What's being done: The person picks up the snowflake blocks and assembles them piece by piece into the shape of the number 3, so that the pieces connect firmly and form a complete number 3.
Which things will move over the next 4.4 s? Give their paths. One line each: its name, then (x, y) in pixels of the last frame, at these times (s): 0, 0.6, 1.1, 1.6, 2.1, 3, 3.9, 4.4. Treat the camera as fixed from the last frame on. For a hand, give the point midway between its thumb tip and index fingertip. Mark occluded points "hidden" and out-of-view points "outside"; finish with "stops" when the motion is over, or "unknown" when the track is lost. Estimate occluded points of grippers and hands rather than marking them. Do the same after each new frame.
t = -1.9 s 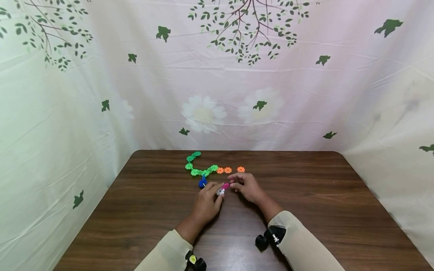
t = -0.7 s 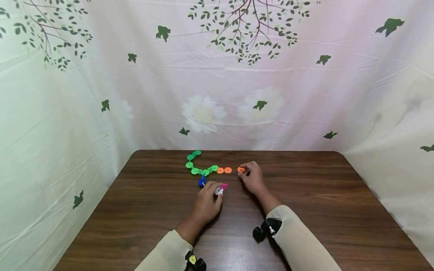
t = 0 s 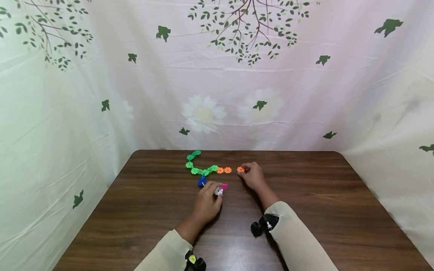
orange snowflake block: (241, 169) (240, 172) (238, 175) (234, 179) (232, 180) (230, 184) stops
right hand: (243, 171) (244, 175) (240, 174) (235, 180) (235, 182) (233, 186) stops

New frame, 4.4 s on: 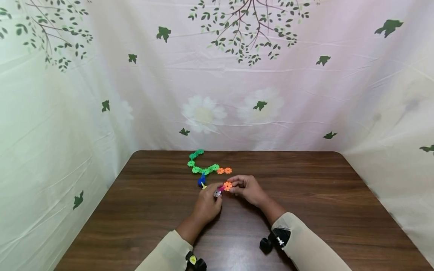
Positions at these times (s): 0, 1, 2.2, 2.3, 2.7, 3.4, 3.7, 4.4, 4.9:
orange snowflake block: (228, 170) (228, 170) (228, 170) (228, 170) (228, 171) (229, 172) (230, 173) (230, 180) (228, 183)
right hand: (232, 187) (235, 178) (232, 171) (232, 171) (231, 171) (231, 173) (234, 175) (233, 182) (232, 184)

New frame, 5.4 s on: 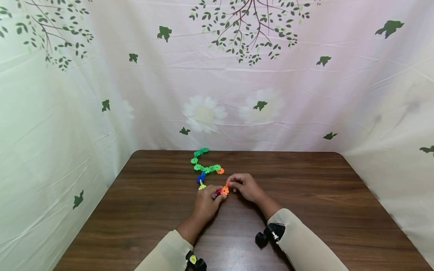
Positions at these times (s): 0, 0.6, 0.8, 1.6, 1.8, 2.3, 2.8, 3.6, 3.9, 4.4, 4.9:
orange snowflake block: (220, 171) (220, 171) (220, 171) (220, 171) (220, 171) (220, 171) (220, 171) (220, 173) (222, 174) (226, 177) (229, 178)
right hand: (231, 186) (230, 188) (229, 188) (228, 187) (228, 187) (228, 188) (229, 179) (226, 178) (227, 178) (228, 178) (232, 179)

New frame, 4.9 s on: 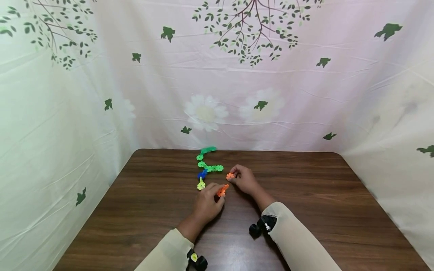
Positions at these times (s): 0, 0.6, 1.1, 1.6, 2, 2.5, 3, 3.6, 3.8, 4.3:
multicolored snowflake block assembly: (205, 172) (212, 173) (214, 173) (215, 173) (218, 172) stops
orange snowflake block: (222, 193) (226, 197) (227, 197) (228, 197) (228, 197) (229, 197) stops
orange snowflake block: (226, 187) (230, 192) (232, 192) (232, 192) (232, 193) (233, 193) (235, 194) stops
orange snowflake block: (230, 176) (240, 178) (241, 185) (239, 188) (238, 189) stops
left hand: (228, 193) (232, 197) (234, 196) (234, 197) (235, 197) (235, 197) (237, 199) (226, 186) (218, 180) (213, 174)
right hand: (232, 177) (240, 177) (242, 186) (241, 190) (240, 191) (240, 194) (242, 193) (244, 192) (245, 189) (246, 181)

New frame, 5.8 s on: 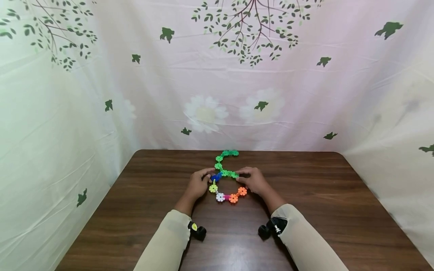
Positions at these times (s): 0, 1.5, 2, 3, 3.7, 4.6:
multicolored snowflake block assembly: (219, 175) (220, 170) (222, 163) (222, 162) (225, 165) (225, 166)
orange snowflake block: (233, 199) (237, 195) (240, 180) (240, 135) (242, 136) (237, 135)
orange snowflake block: (238, 195) (241, 192) (245, 177) (244, 139) (246, 141) (241, 139)
orange snowflake block: (242, 191) (245, 189) (249, 177) (248, 144) (250, 144) (243, 142)
left hand: (215, 173) (218, 173) (217, 165) (219, 160) (228, 169) (232, 169)
right hand: (239, 177) (241, 172) (244, 163) (247, 165) (251, 166) (247, 164)

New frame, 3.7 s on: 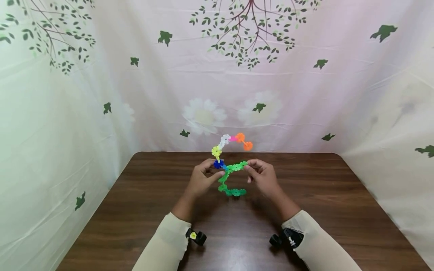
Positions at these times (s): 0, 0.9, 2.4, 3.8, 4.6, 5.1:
multicolored snowflake block assembly: (223, 167) (223, 168) (241, 169) (244, 169) (238, 161) (239, 161)
orange snowflake block: (240, 138) (236, 137) (230, 138) (217, 148) (213, 141) (217, 141)
orange snowflake block: (244, 142) (239, 140) (228, 141) (216, 153) (211, 147) (214, 146)
orange snowflake block: (248, 146) (242, 143) (228, 144) (215, 158) (209, 153) (211, 152)

